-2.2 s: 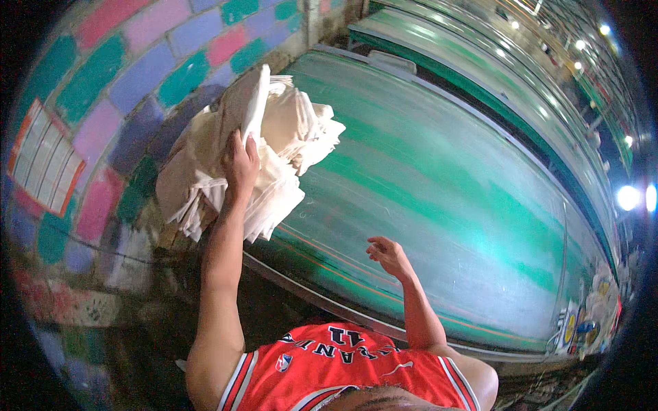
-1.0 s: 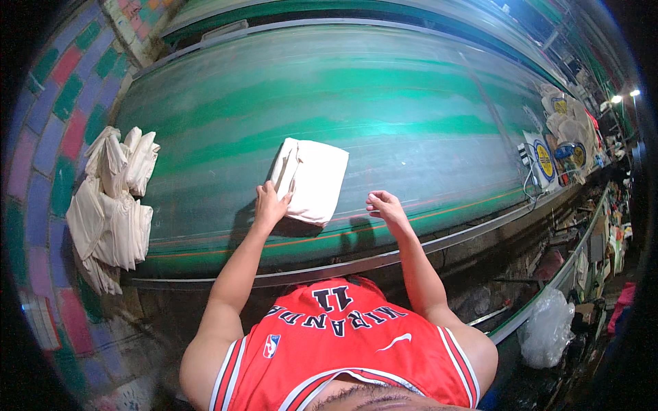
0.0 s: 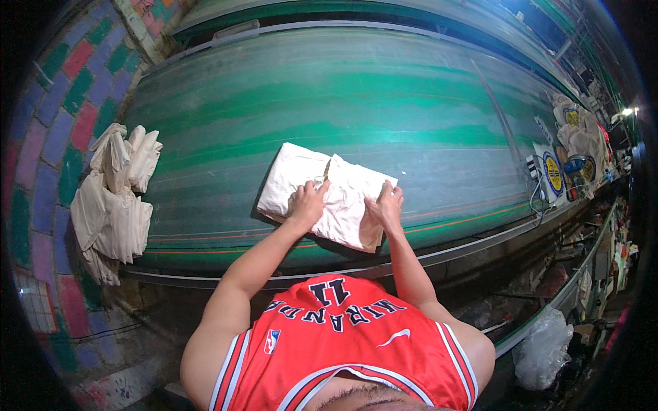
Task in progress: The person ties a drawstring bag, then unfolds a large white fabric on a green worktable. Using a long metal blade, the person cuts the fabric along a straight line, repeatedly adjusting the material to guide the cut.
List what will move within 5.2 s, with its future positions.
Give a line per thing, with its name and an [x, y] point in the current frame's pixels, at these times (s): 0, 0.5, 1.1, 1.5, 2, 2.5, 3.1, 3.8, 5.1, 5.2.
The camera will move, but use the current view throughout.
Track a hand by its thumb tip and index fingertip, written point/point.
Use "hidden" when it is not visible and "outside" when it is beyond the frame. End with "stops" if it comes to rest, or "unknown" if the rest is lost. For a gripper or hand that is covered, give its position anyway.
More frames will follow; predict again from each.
large white fabric sheet: [329, 197] [315, 187] [327, 193] [330, 195] [322, 218] [326, 186] [323, 186] [326, 187] [316, 215] [315, 216]
left hand: [325, 205]/[326, 183] [212, 169]/[210, 158] [292, 161]/[296, 148] [280, 172]/[284, 170] [261, 178]/[243, 166] [239, 157]/[223, 148] [294, 234]/[285, 218] [302, 230]/[296, 221] [286, 233]/[284, 231] [277, 220]/[270, 214]
right hand: [369, 201]/[392, 182] [411, 186]/[414, 172] [380, 179]/[377, 167] [387, 212]/[380, 205] [390, 185]/[398, 172] [402, 155]/[410, 135] [371, 228]/[375, 218] [382, 219]/[384, 218] [358, 237]/[366, 232] [355, 237]/[362, 230]

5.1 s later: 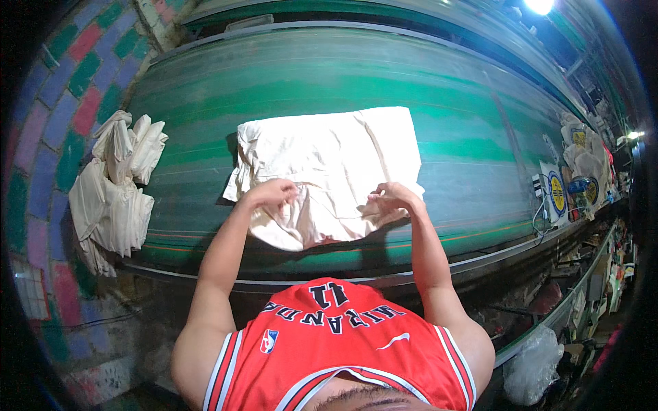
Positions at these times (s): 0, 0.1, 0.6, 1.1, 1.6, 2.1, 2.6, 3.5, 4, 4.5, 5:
large white fabric sheet: [327, 175] [325, 177] [324, 174] [340, 183] [353, 235] [325, 156] [315, 158] [354, 160] [349, 175] [341, 186] [330, 203]
left hand: [293, 192]/[291, 192] [285, 179]/[277, 174] [271, 170]/[265, 164] [326, 205]/[324, 173] [286, 255]/[301, 254] [250, 168]/[258, 168] [223, 176]/[233, 173] [327, 224]/[323, 219] [317, 189]/[322, 181] [252, 181]/[250, 178] [223, 187]/[219, 167]
right hand: [370, 200]/[378, 199] [367, 200]/[374, 196] [340, 225]/[337, 215] [379, 192]/[371, 173] [409, 282]/[382, 279] [414, 161]/[411, 160] [415, 192]/[411, 186] [330, 184]/[328, 185] [357, 238]/[359, 235] [396, 154]/[396, 146] [431, 186]/[433, 164]

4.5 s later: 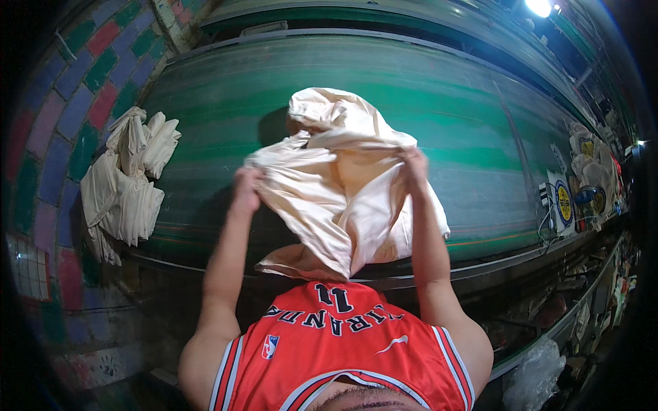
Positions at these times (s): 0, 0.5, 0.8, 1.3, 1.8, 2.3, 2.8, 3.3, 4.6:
large white fabric sheet: [344, 183] [333, 200] [334, 205] [336, 206] [354, 217] [351, 183] [332, 211] [332, 213] [332, 150]
left hand: [259, 174]/[257, 172] [231, 180]/[228, 161] [301, 213]/[303, 190] [305, 164]/[317, 163] [335, 187]/[340, 184] [196, 130]/[206, 129] [195, 177]/[191, 174] [291, 180]/[296, 177] [303, 185]/[301, 172]
right hand: [399, 154]/[399, 147] [433, 187]/[436, 166] [407, 194]/[397, 185] [347, 186]/[348, 164] [330, 201]/[329, 180] [472, 158]/[465, 156] [478, 204]/[482, 198] [402, 192]/[402, 186] [363, 196]/[362, 184]

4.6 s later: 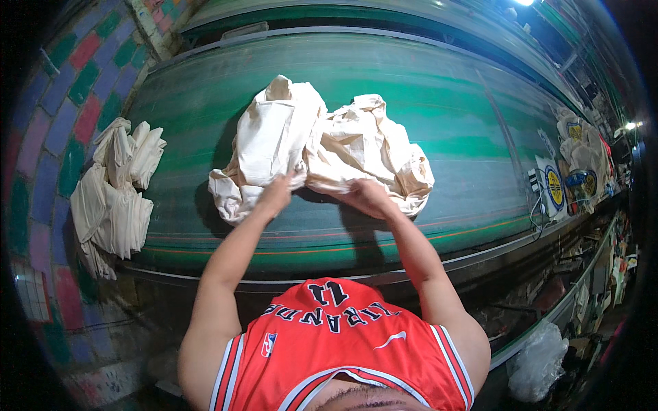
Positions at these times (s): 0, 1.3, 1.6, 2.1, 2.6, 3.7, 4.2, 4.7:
large white fabric sheet: [319, 152] [345, 196] [340, 194] [331, 153] [325, 165] [307, 181] [298, 186] [326, 182]
left hand: [292, 190]/[289, 177] [262, 204]/[265, 194] [300, 167]/[302, 149] [219, 111]/[204, 104] [236, 186]/[233, 178] [223, 277]/[217, 262] [250, 278]/[265, 269] [283, 270]/[290, 249]
right hand: [353, 196]/[352, 184] [433, 178]/[431, 162] [406, 188]/[403, 167] [418, 124]/[423, 103] [434, 167]/[442, 158] [374, 249]/[379, 248] [390, 245]/[394, 240] [423, 203]/[422, 205]

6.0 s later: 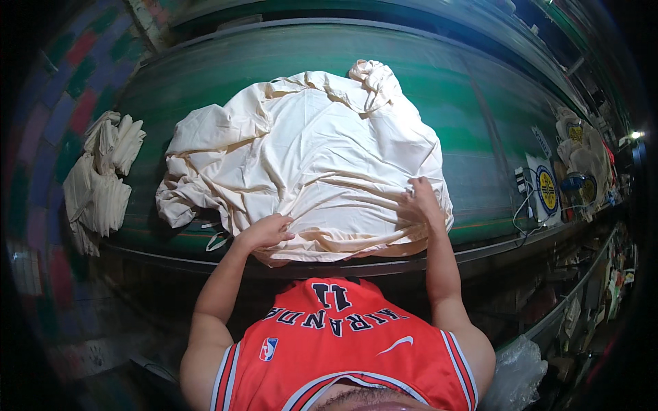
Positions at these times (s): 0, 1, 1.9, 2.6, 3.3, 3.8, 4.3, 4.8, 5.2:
large white fabric sheet: [314, 170] [301, 160] [246, 149] [230, 134] [289, 137] [430, 146] [466, 136] [472, 119] [466, 124]
long metal blade: [486, 118] [486, 118] [486, 118] [486, 118] [486, 118] [486, 118] [486, 118] [490, 128] [479, 134]
left hand: [292, 238]/[290, 223] [251, 194]/[248, 188] [215, 127]/[215, 118] [175, 95]/[162, 87] [310, 203]/[317, 189] [453, 219]/[458, 214] [481, 205]/[481, 201] stops
right hand: [406, 194]/[412, 179] [372, 203]/[375, 198] [298, 223]/[301, 215] [289, 207]/[294, 205] [330, 219]/[333, 214] [471, 219]/[471, 217] [501, 190]/[504, 187] [506, 174]/[510, 171] [488, 174]/[488, 172]

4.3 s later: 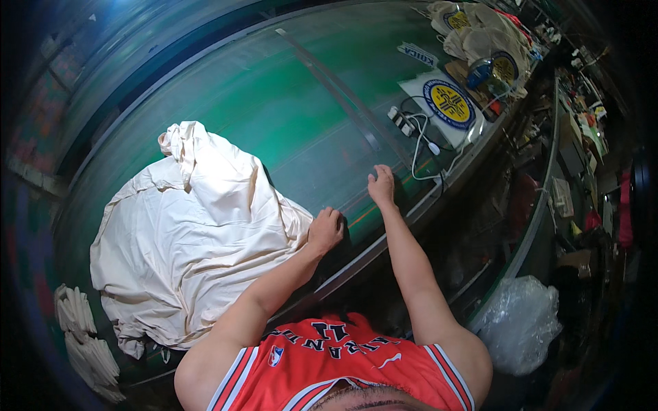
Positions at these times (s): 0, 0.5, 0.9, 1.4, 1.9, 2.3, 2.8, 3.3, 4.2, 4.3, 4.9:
large white fabric sheet: [195, 236] [194, 203] [184, 226] [165, 276] [136, 310] [122, 322] [109, 314] [114, 310] [128, 307] [129, 300] [118, 295]
long metal blade: [342, 101] [339, 92] [324, 112] [253, 168] [181, 273] [160, 252] [146, 205] [151, 206] [143, 260] [140, 255] [135, 242]
left hand: [341, 222]/[338, 217] [344, 214]/[340, 209] [339, 221]/[336, 217] [304, 253]/[304, 250] [178, 325]/[178, 323] [181, 358]/[172, 343] [155, 342]/[153, 337] [176, 364]/[182, 357] [127, 314]/[127, 311] [110, 302]/[106, 301] [98, 289]/[98, 282]
right hand: [370, 175]/[376, 166] [373, 144]/[379, 135] [339, 171]/[340, 166] [268, 280]/[264, 260] [202, 354]/[192, 335] [165, 329]/[158, 318] [136, 278]/[132, 271] [145, 281]/[141, 274] [146, 334]/[140, 321] [143, 329]/[138, 317] [135, 308]/[134, 304]

